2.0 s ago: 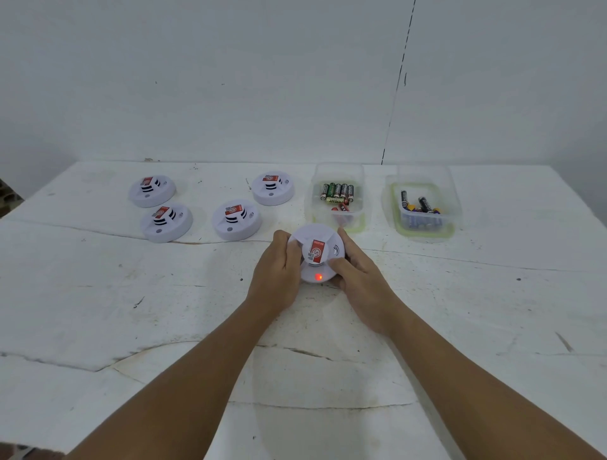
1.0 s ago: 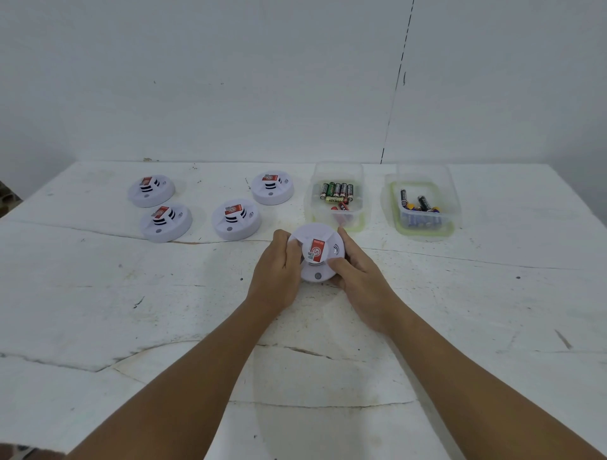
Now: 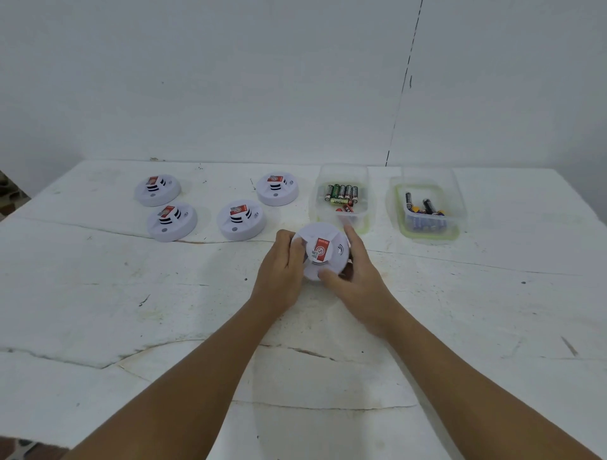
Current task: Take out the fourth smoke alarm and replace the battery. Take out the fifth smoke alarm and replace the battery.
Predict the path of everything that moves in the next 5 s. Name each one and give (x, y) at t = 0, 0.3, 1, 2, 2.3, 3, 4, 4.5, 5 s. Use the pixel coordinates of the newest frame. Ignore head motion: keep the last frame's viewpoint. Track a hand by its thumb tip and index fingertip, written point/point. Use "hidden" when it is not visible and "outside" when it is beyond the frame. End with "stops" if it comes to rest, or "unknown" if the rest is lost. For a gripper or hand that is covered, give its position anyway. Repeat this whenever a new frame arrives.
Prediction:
white round smoke alarm: (321, 251) (280, 237) (213, 177) (211, 182) (213, 184) stops
white round smoke alarm: (277, 189) (277, 189) (277, 189) (274, 180) (249, 153) (314, 244) (319, 253) stops
white plastic mounting plate: hidden hidden hidden hidden hidden (315, 241) (322, 250) stops
left hand: (298, 239)/(300, 251) (256, 224)/(264, 222) (197, 163)/(198, 172) (201, 169)/(200, 162) (214, 138)/(225, 148) (291, 215)/(324, 228) (307, 217)/(341, 235) stops
right hand: (319, 273)/(338, 228) (270, 268)/(286, 216) (252, 170)/(249, 164) (261, 190)/(264, 165) (226, 150)/(253, 139) (333, 209)/(322, 227) (308, 262)/(328, 230) (303, 258)/(319, 229) (303, 262)/(323, 233)

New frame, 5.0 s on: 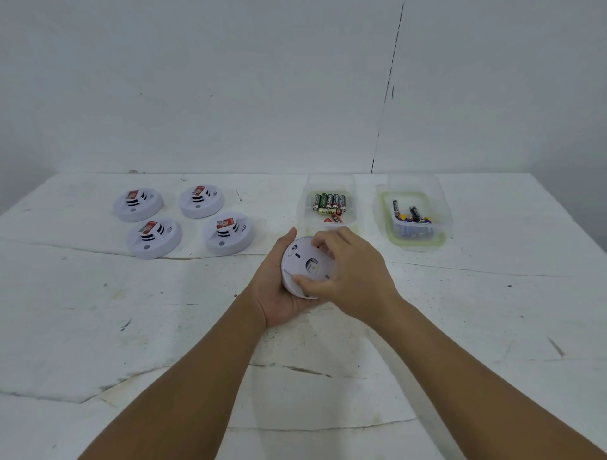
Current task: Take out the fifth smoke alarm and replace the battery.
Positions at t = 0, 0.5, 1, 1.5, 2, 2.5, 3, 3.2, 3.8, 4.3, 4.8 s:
white plastic mounting plate: (312, 266) (313, 266) (314, 266) (313, 265) (315, 267) (314, 268) (316, 267) (315, 268) (319, 265) (360, 269) (365, 273)
left hand: (299, 233)/(332, 248) (299, 233)/(333, 248) (299, 234)/(332, 249) (298, 232)/(331, 247) (299, 235)/(332, 248) (299, 235)/(332, 249) (299, 233)/(333, 248) (299, 235)/(331, 250) (297, 233)/(331, 250) (295, 229)/(320, 239) (297, 232)/(327, 245)
right hand: (295, 277)/(314, 246) (298, 278)/(314, 245) (298, 280)/(315, 247) (292, 271)/(311, 238) (296, 275)/(313, 243) (295, 277)/(311, 243) (300, 274)/(317, 242) (298, 281)/(314, 244) (306, 282)/(316, 243) (346, 277)/(365, 253) (307, 263)/(317, 247)

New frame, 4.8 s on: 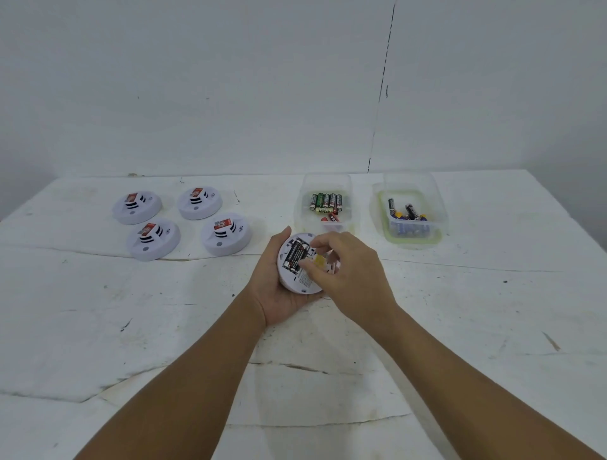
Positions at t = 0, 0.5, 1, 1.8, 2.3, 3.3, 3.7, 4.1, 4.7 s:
white round smoke alarm: (306, 264) (306, 265) (304, 265) (307, 260) (294, 255) (277, 260) (292, 252) (294, 252) (302, 243)
black AA battery: (299, 258) (300, 257) (300, 251) (321, 261) (316, 256) hidden hidden hidden (343, 241)
black AA battery: (291, 254) (292, 255) (292, 258) (299, 249) (290, 243) (269, 243) (285, 238) (286, 239) (309, 225)
left hand: (292, 231)/(323, 243) (294, 234)/(324, 246) (292, 234)/(321, 245) (298, 222)/(326, 241) (289, 219)/(313, 224) (274, 214)/(298, 241) (286, 209)/(310, 233) (285, 211)/(313, 232) (294, 202)/(317, 221)
right hand: (303, 261)/(312, 246) (293, 260)/(308, 247) (292, 252)/(308, 245) (302, 252)/(306, 241) (291, 251)/(292, 233) (264, 255)/(281, 253) (282, 250)/(297, 242) (287, 251)/(296, 238) (320, 231)/(313, 225)

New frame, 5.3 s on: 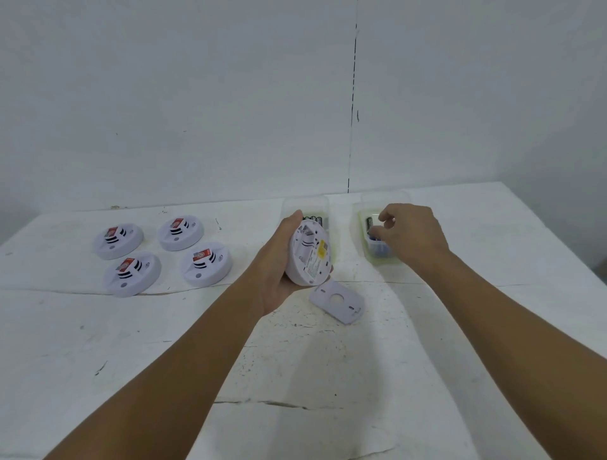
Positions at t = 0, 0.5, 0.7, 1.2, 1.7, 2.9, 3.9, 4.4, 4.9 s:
white round smoke alarm: (308, 253) (288, 260) (273, 260) (262, 260) (261, 276) (264, 280) (270, 282) stops
black AA battery: (345, 234) (387, 220) (386, 220) hidden hidden hidden hidden hidden hidden
black and silver AA battery: (319, 224) (319, 224) (319, 224) (319, 224) hidden (292, 213) (279, 276) (274, 277) (274, 266)
left hand: (300, 216)/(320, 229) (282, 236)/(306, 243) (264, 236)/(287, 238) (246, 236)/(264, 235) (243, 254)/(259, 257) (248, 255)/(263, 259) (275, 314)/(268, 263) (283, 309)/(266, 257) (285, 310)/(265, 257)
right hand: (375, 228)/(382, 224) (380, 223)/(392, 179) (372, 223)/(388, 186) (323, 217)/(318, 210) (307, 230)/(303, 228) (287, 224)/(298, 203) (273, 292)/(285, 268) (270, 287)/(275, 272) (285, 259)/(274, 265)

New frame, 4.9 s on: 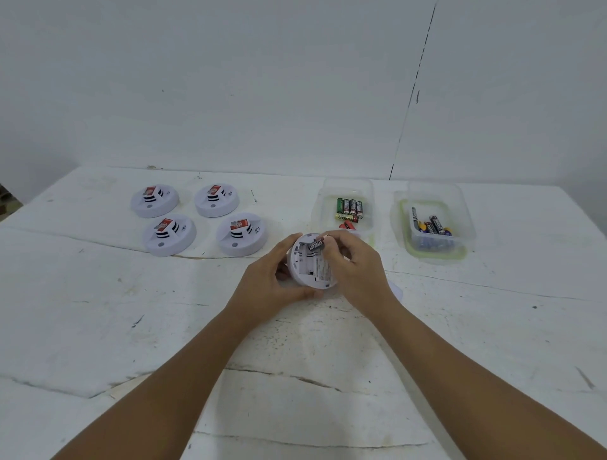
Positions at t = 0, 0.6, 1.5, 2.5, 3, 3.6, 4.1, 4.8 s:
black and silver AA battery: (316, 245) (312, 253) (311, 261) stops
right hand: (329, 239)/(318, 243) (323, 240)/(317, 249) (320, 253)/(313, 239) (318, 243)/(316, 242) (318, 250)/(315, 242) (312, 263)/(313, 243) (315, 247)/(315, 246) (310, 259)/(307, 237)

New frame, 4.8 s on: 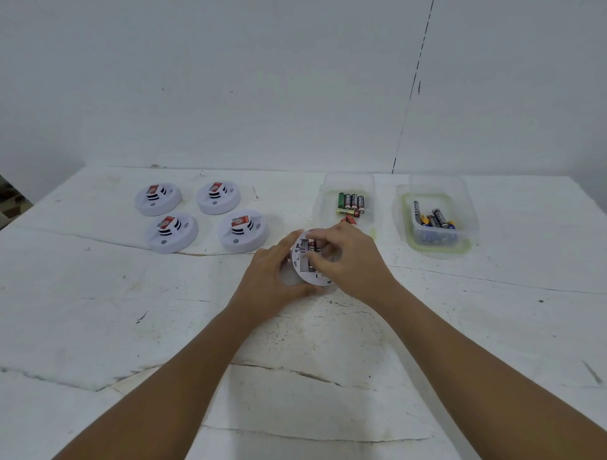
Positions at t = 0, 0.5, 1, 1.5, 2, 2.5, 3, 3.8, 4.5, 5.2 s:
left hand: (326, 286)/(310, 232) (326, 289)/(308, 233) (324, 289)/(308, 232) (325, 290)/(309, 233) (326, 288)/(309, 231) (325, 287)/(309, 234) (323, 289)/(310, 238) (319, 286)/(301, 231) (319, 283)/(298, 230) (319, 283)/(296, 229)
right hand: (309, 254)/(306, 232) (318, 253)/(306, 233) (308, 255)/(315, 238) (309, 254)/(312, 232) (314, 254)/(315, 239) (311, 256)/(314, 244) (313, 253)/(313, 247) (358, 191)/(347, 190) (365, 199)/(361, 205) (350, 207)/(341, 204)

